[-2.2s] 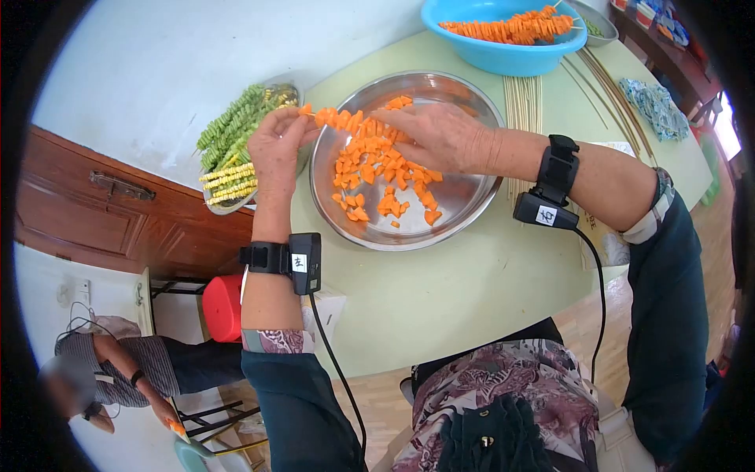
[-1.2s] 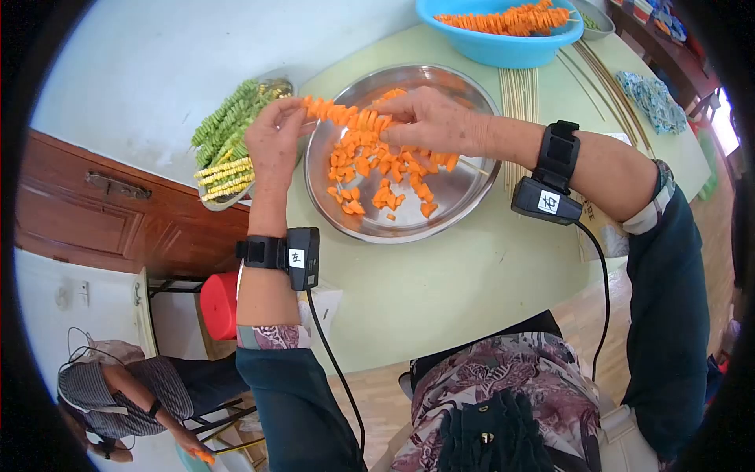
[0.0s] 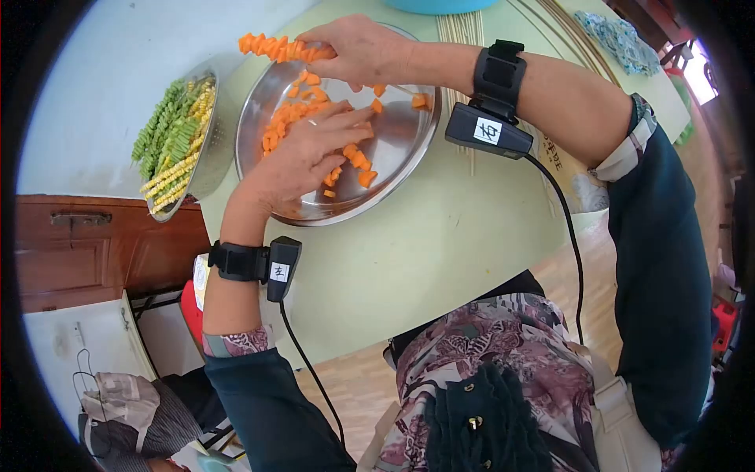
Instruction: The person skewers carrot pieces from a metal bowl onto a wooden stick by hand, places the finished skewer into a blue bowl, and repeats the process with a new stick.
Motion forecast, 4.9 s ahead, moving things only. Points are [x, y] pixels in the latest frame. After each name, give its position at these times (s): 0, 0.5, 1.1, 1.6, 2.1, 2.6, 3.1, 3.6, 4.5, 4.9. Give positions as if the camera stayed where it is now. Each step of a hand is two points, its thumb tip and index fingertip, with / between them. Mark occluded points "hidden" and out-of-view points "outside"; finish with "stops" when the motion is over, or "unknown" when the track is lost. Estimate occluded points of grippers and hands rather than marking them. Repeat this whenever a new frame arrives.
wooden skewer full of carrot pieces: [324, 55] [324, 59] [302, 68] [295, 93] [297, 92] [297, 93] [301, 91] [292, 92] [298, 103] [298, 96]
small carrot piece: [244, 44] [241, 52] [218, 61] hidden hidden hidden hidden hidden hidden hidden
small carrot piece: hidden hidden [211, 96] [213, 94] [218, 92] [226, 91] [229, 90] [214, 89] stops
left hand: [346, 153]/[364, 134] [347, 144]/[351, 134] [208, 100]/[209, 91] [213, 101]/[212, 91] [219, 99]/[217, 89] [223, 96]/[223, 86] [229, 98]/[230, 86] [232, 92]/[230, 79] [221, 93]/[241, 82] [223, 90]/[238, 78]
right hand: [317, 64]/[303, 43] [320, 69]/[302, 49] [308, 74]/[289, 48] [321, 109]/[294, 82] [323, 106]/[300, 80] [320, 108]/[297, 80] [318, 107]/[292, 78] [304, 108]/[289, 83] [295, 119]/[290, 116] [300, 102]/[293, 98]

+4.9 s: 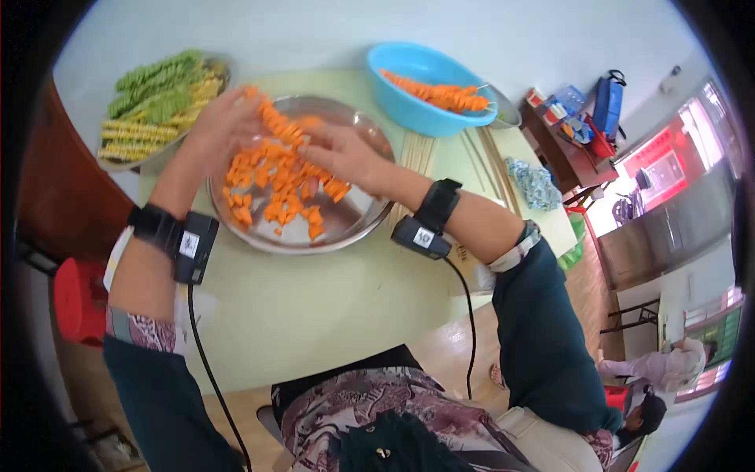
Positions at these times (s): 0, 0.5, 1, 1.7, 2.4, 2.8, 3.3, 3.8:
wooden skewer full of carrot pieces: [300, 139] [327, 91] [412, 37] [455, 94] [435, 95] stops
small carrot piece: [250, 92] [293, 37] outside hidden hidden hidden hidden hidden
left hand: [260, 94]/[265, 92] [276, 140]/[275, 129] [274, 154]/[278, 137] [268, 158]/[276, 138] [254, 159]/[259, 141] [265, 164]/[271, 152] [257, 165]/[260, 154] [272, 173]/[265, 157]
right hand: [307, 144]/[296, 138] [329, 105]/[331, 80] [420, 53]/[418, 19] [370, 86]/[371, 74] [323, 154]/[311, 145] [341, 156]/[329, 139] [333, 172]/[333, 168] [328, 181]/[322, 170]

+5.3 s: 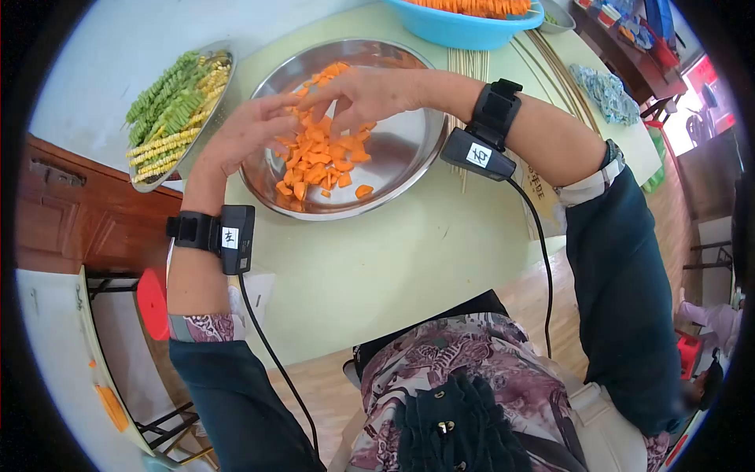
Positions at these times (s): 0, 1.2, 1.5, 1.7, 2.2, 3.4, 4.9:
left hand: [298, 116]/[301, 103] [295, 117]/[304, 100] [307, 112]/[315, 102] [305, 115]/[316, 107] [305, 114]/[309, 112] [298, 101]/[300, 100] [277, 101]/[281, 98]
right hand: [334, 127]/[302, 114] [347, 103]/[334, 100] [322, 108]/[306, 97] [321, 111]/[309, 99] [331, 96]/[322, 93] [361, 73]/[363, 69] [535, 65]/[549, 70]

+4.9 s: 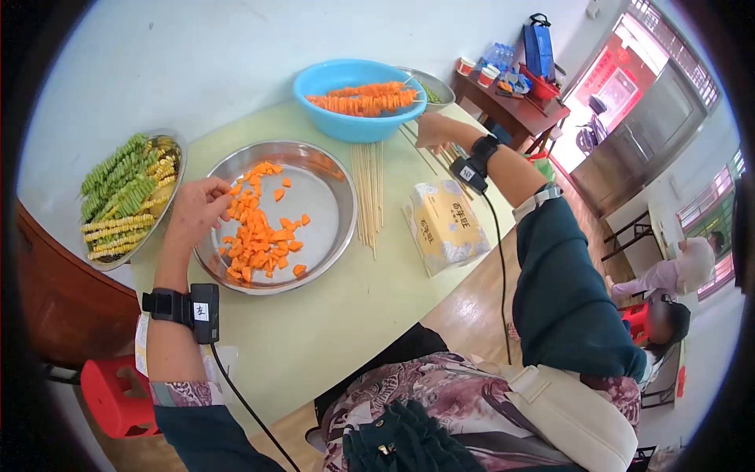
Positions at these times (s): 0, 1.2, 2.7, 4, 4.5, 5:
long wooden stick: [419, 151] [509, 158] [255, 159] [300, 176] [298, 180] [297, 186]
small carrot piece: hidden [235, 188] [173, 155] [205, 166] [213, 164] [215, 165]
left hand: [227, 197]/[229, 194] [228, 194]/[232, 191] [170, 161]/[175, 156] [205, 170]/[208, 166] [212, 170]/[214, 167] [212, 170]/[216, 166]
right hand: [421, 146]/[432, 146] [498, 148]/[499, 152] [262, 159]/[244, 156] [260, 170]/[247, 169] [257, 175]/[245, 172] [257, 177]/[248, 173]

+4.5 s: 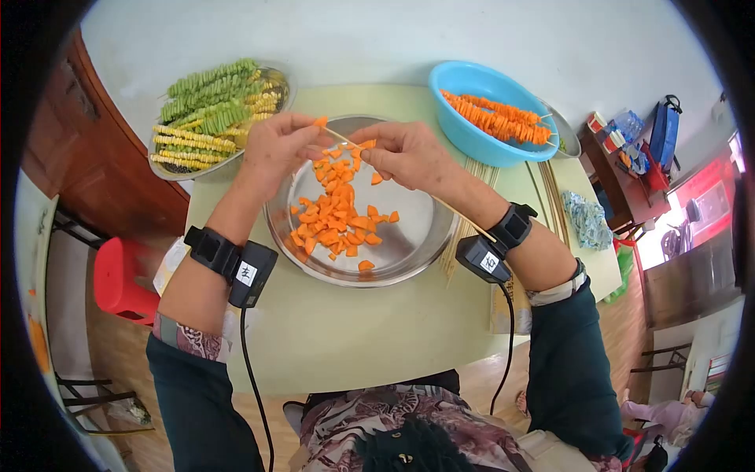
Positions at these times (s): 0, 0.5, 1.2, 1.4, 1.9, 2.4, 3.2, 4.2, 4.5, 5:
long wooden stick: [407, 177] [403, 182] [408, 185] [412, 187] [422, 193] [422, 195] [427, 180] stops
small carrot piece: [321, 122] [322, 123] [328, 122] [332, 122] [337, 124] [342, 129] hidden hidden hidden hidden
left hand: [317, 127]/[321, 125] [317, 127]/[323, 124] [324, 131]/[329, 123] [329, 132]/[335, 123] [333, 133]/[339, 122] [337, 135]/[340, 128] [340, 165]/[337, 157] [336, 181]/[351, 169] [365, 223]/[379, 216] [344, 168]/[344, 163]
right hand: [365, 155]/[354, 144] [365, 156]/[355, 147] [369, 151]/[361, 147] [372, 151]/[362, 145] [378, 155]/[369, 147] [377, 155]/[366, 151] [381, 150]/[377, 151] [377, 143]/[375, 141] [375, 144]/[372, 143] [381, 147]/[377, 145]

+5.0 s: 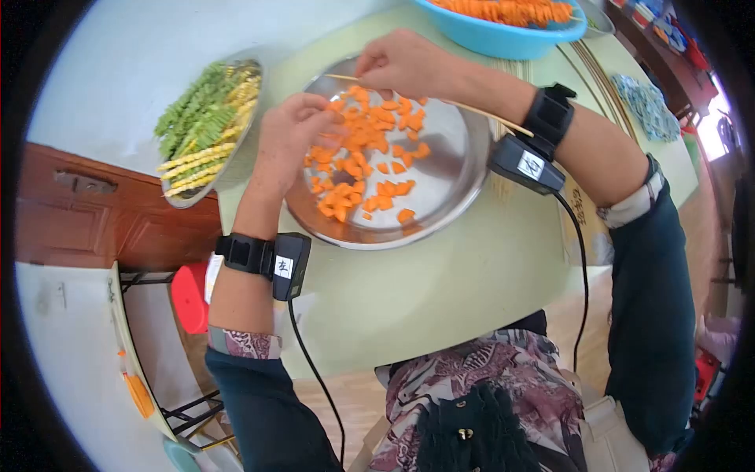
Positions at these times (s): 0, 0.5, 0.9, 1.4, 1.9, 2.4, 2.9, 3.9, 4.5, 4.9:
long wooden stick: [432, 98] [417, 114] [418, 117] [430, 125] [437, 128] [419, 115] [424, 117] [390, 92] [401, 88] [393, 90]
small carrot piece: [335, 106] [303, 97] [308, 98] [325, 99] [344, 100] [313, 95] [340, 100] [342, 84] [351, 76] [347, 79]
left hand: [338, 120]/[338, 114] [303, 103]/[306, 94] [307, 105]/[310, 97] [323, 107]/[327, 99] [343, 113]/[347, 102] [309, 102]/[312, 94] [333, 108]/[336, 98] [326, 101]/[329, 83] [324, 158]/[326, 147] [315, 120]/[318, 114]
right hand: [366, 81]/[366, 81] [358, 102]/[357, 100] [360, 107]/[358, 105] [360, 109]/[359, 103] [358, 113]/[360, 103] [356, 110]/[357, 111] [358, 110]/[360, 112] [363, 93]/[362, 96] [369, 81]/[366, 81] [368, 86]/[365, 86]

